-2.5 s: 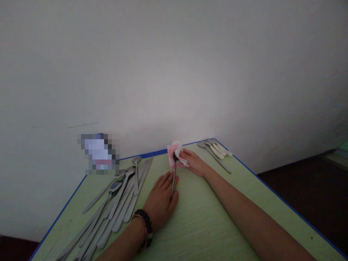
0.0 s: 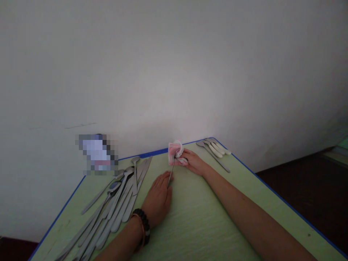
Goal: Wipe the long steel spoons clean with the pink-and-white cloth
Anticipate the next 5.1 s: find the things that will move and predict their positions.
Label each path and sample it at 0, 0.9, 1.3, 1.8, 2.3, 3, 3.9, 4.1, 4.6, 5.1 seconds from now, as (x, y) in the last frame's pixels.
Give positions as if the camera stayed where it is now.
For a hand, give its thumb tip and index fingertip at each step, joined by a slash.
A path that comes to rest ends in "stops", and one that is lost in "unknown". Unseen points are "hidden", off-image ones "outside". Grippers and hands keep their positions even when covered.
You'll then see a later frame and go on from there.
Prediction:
long steel spoon: (172, 171) (172, 169) (170, 166) (164, 168) (172, 171) (175, 169) (176, 173) (176, 173) (169, 169) (170, 171)
pink-and-white cloth: (176, 153) (178, 153) (177, 152) (177, 154) (176, 156) (180, 154) (179, 157) (179, 157) (176, 157) (177, 160)
left hand: (170, 187)/(174, 177) (168, 187)/(173, 175) (165, 183)/(169, 169) (167, 185)/(174, 177) (171, 192)/(180, 186) (174, 190)/(181, 181) (175, 191)/(183, 190) (175, 190)/(183, 190) (171, 183)/(176, 182) (173, 186)/(179, 188)
right hand: (177, 155)/(175, 152) (179, 155)/(178, 151) (180, 147)/(176, 148) (180, 147)/(173, 149) (176, 154)/(172, 154) (180, 146)/(175, 148) (177, 152)/(176, 157) (177, 149)/(175, 156) (176, 156)/(173, 158) (176, 157)/(173, 160)

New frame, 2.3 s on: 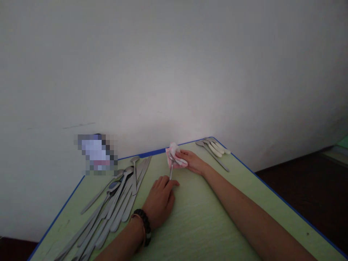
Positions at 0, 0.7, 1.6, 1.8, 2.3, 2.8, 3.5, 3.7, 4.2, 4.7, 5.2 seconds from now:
long steel spoon: (171, 171) (175, 169) (175, 173) (176, 173) (169, 169) (170, 171) (173, 170) (172, 172) (174, 172) (172, 172) (183, 170)
left hand: (171, 192)/(180, 186) (173, 189)/(180, 180) (174, 190)/(182, 189) (175, 190)/(182, 190) (170, 183)/(175, 182) (173, 185)/(178, 188) (178, 195)/(185, 185) (180, 197)/(187, 184) (178, 196)/(188, 187) (177, 197)/(189, 190) (171, 187)/(182, 184)
right hand: (175, 153)/(172, 154) (179, 146)/(174, 148) (176, 152)/(175, 157) (177, 149)/(174, 155) (176, 156)/(172, 157) (175, 157)/(173, 160) (176, 152)/(173, 153) (172, 160)/(172, 160) (175, 153)/(173, 155) (174, 162)/(172, 160) (181, 145)/(176, 147)

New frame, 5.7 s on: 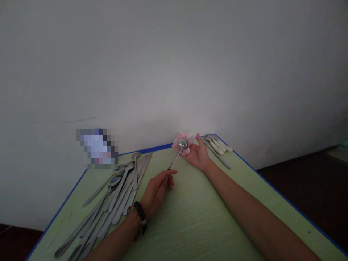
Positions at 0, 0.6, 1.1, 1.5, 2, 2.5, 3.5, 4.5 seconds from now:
long steel spoon: (175, 159) (174, 161) (173, 162) (169, 163) (176, 164) (170, 164) (165, 154) (169, 157)
pink-and-white cloth: (183, 144) (190, 145) (182, 147) (179, 150) (184, 148) (172, 152) (166, 157) (170, 152)
left hand: (169, 175)/(178, 172) (168, 176)/(176, 174) (167, 177)/(174, 175) (167, 175)/(167, 164) (170, 178)/(172, 169) (168, 176)/(170, 167) (166, 172)/(167, 182) (165, 171)/(165, 181)
right hand: (195, 133)/(184, 137) (192, 135)/(187, 136) (185, 141)/(182, 142) (182, 141)/(176, 142) (184, 139)/(179, 141) (175, 145)/(168, 151) (164, 152)/(163, 158) (173, 145)/(170, 147)

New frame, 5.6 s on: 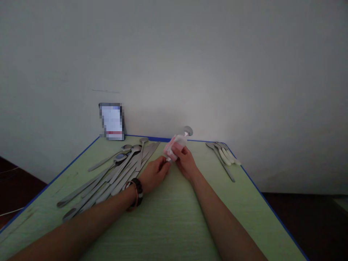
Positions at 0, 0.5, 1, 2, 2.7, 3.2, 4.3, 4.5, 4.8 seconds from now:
long steel spoon: (178, 145) (178, 145) (178, 144) (175, 147) (173, 147) (174, 153) (171, 159) (172, 160) (174, 160)
pink-and-white cloth: (175, 147) (173, 147) (173, 148) hidden (170, 149) (176, 145) (175, 147) (177, 146) (182, 146)
left hand: (171, 162)/(168, 169) (170, 155)/(167, 166) (168, 157)/(166, 167) (167, 158)/(167, 167) (168, 161)/(167, 167) (171, 166)/(165, 173) (173, 167)/(168, 179) stops

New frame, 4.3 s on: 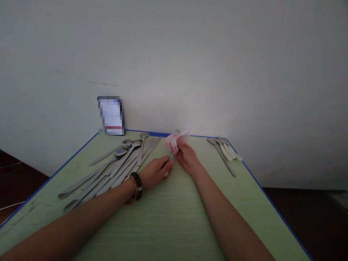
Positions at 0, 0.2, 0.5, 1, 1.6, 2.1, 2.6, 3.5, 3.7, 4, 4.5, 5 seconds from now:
long steel spoon: (172, 154) (173, 154) (175, 155) (171, 155) (173, 158) (174, 156) (171, 151) (177, 155) (177, 153) (179, 151) (174, 147) (172, 148)
pink-and-white cloth: (176, 141) (178, 141) (183, 140) (178, 141) (181, 142) (181, 144) (175, 142) (190, 144) (188, 142) (190, 141) (185, 139) (185, 138)
left hand: (174, 162)/(170, 173) (175, 162)/(169, 172) (175, 164)/(169, 174) (172, 160)/(175, 164) (172, 161)/(175, 167) (172, 160)/(174, 167) (169, 155)/(172, 162) (173, 162)/(175, 166) (172, 161)/(176, 158) (170, 156)/(175, 153) (168, 155)/(170, 150) (169, 155)/(170, 158)
right hand: (177, 140)/(175, 139) (180, 137)/(179, 138) (187, 135)/(184, 137) (181, 137)/(179, 138) (183, 137)/(181, 141) (181, 137)/(179, 142) (175, 141)/(176, 138) (190, 136)/(189, 136) (194, 135)/(190, 134) (198, 135)/(190, 134) (197, 135)/(187, 133) (192, 135)/(185, 133)

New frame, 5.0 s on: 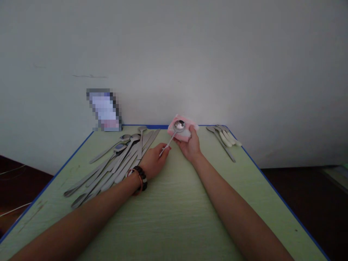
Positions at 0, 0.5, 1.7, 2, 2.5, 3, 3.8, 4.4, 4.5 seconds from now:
long steel spoon: (171, 139) (168, 139) (174, 142) (175, 143) stops
left hand: (169, 147)/(170, 149) (167, 146)/(168, 147) (172, 152)/(176, 152) (172, 152)/(175, 153) (173, 155)/(175, 155) (173, 156)/(175, 156) (172, 154)/(175, 145) (171, 155)/(174, 141) (171, 156)/(174, 142)
right hand: (190, 125)/(183, 124) (199, 125)/(184, 123) unknown

